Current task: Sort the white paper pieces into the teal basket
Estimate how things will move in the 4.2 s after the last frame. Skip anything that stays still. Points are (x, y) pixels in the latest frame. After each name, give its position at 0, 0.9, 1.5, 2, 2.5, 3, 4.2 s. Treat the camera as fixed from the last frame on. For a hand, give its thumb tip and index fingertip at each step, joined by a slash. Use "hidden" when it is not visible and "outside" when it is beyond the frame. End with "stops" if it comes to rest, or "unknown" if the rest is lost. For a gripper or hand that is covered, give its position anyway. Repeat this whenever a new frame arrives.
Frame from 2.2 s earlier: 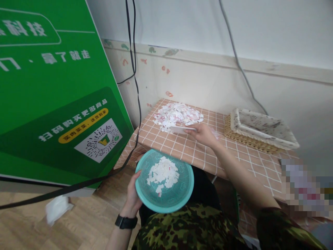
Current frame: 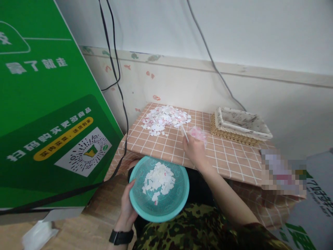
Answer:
teal plastic basket: (159, 188) (160, 188) (160, 188) (160, 187) (164, 187) stops
white scraper card: (185, 133) (186, 130) (169, 131) (171, 129) (171, 128) (167, 131) (166, 131)
right hand: (187, 139)/(185, 137) (191, 132)/(189, 132) (174, 130)/(172, 131) (175, 129)/(174, 131) (175, 129)/(172, 129) (172, 131)/(169, 131) (171, 130)/(170, 133)

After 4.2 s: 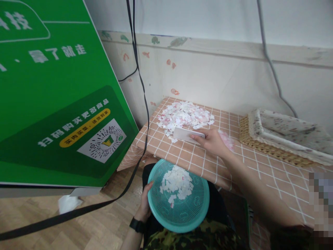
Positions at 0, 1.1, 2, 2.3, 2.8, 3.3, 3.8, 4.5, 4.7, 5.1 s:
teal plastic basket: (178, 196) (178, 196) (176, 196) (171, 194) stops
white scraper card: (187, 136) (182, 132) (188, 140) (182, 139) (185, 159) (184, 165) (175, 134) (180, 135) (181, 137) (179, 139)
small clump of white paper pieces: (173, 140) (173, 140) (172, 141) (171, 141) (169, 159) hidden hidden hidden hidden hidden
left hand: (154, 182)/(158, 182) (153, 183)/(157, 182) (151, 183)/(156, 183) (147, 182)/(151, 181) stops
right hand: (193, 136)/(191, 138) (189, 131)/(187, 133) (194, 142)/(190, 138) (188, 142)/(183, 138) (190, 160)/(183, 157) (193, 165)/(186, 163) (182, 135)/(179, 135) (186, 135)/(182, 134) (187, 136)/(183, 135) (184, 138)/(181, 137)

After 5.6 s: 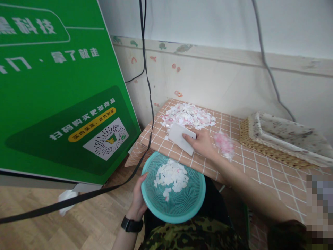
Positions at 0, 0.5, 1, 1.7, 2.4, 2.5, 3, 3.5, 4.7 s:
white scraper card: (181, 138) (179, 137) (179, 135) (179, 135) (178, 132) (178, 132) (177, 132) (179, 130) (177, 138)
right hand: (185, 135)/(185, 138) (184, 135)/(183, 137) (184, 135)/(182, 137) (183, 136)/(182, 137) (183, 131)/(182, 134) (183, 130)/(182, 133) (182, 131)/(181, 134) (184, 128)/(182, 130) (183, 138)/(180, 139)

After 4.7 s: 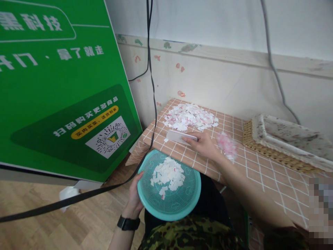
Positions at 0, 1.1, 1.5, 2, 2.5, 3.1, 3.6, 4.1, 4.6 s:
white scraper card: (180, 138) (177, 143) (181, 146) (173, 144) (183, 146) (178, 145) (186, 145) (194, 145) (187, 141)
small clump of white paper pieces: (166, 140) (175, 137) stops
right hand: (186, 138)/(183, 139) (183, 141)/(180, 142) (185, 149)/(182, 147) (177, 147)/(175, 144) (186, 149)/(184, 147) (181, 148)/(180, 146) (189, 147)/(188, 150) (197, 145)/(196, 149) (190, 145)/(188, 144)

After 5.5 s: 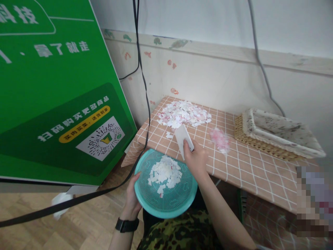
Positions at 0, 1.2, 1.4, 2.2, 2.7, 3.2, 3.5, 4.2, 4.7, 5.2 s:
white scraper card: (183, 140) (179, 135) (188, 139) (184, 135) (184, 137) (194, 135) (190, 134) (191, 133) (199, 134) (200, 133)
right hand: (188, 142)/(187, 143) (182, 136)/(181, 136) (192, 140)/(191, 142) (189, 137)/(187, 136) (188, 137)/(186, 140) (198, 136)/(197, 139) (194, 134)/(193, 137) (196, 133)/(194, 136) (205, 134)/(202, 138) (207, 133)/(204, 135)

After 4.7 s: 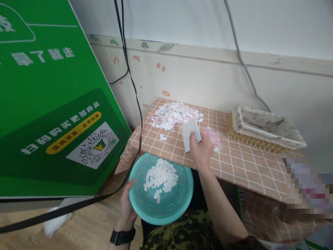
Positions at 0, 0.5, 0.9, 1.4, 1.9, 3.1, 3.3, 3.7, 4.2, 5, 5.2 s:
white scraper card: (191, 134) (191, 133) (203, 137) (184, 138) (177, 133) (178, 142) (192, 142) (197, 138) (173, 137) (166, 157) (165, 157)
small clump of white paper pieces: (163, 138) (163, 138) (163, 138) (163, 138) (163, 138) (163, 138) (163, 138) (163, 138) (162, 139) (155, 160) hidden
right hand: (196, 134)/(195, 138) (198, 132)/(195, 135) (209, 137)/(208, 136) (189, 136)/(187, 138) (181, 135)/(179, 134) (184, 142)/(181, 142) (197, 142)/(196, 144) (201, 140)/(200, 139) (178, 139)/(174, 137) (173, 158)/(166, 155) (173, 160)/(165, 157)

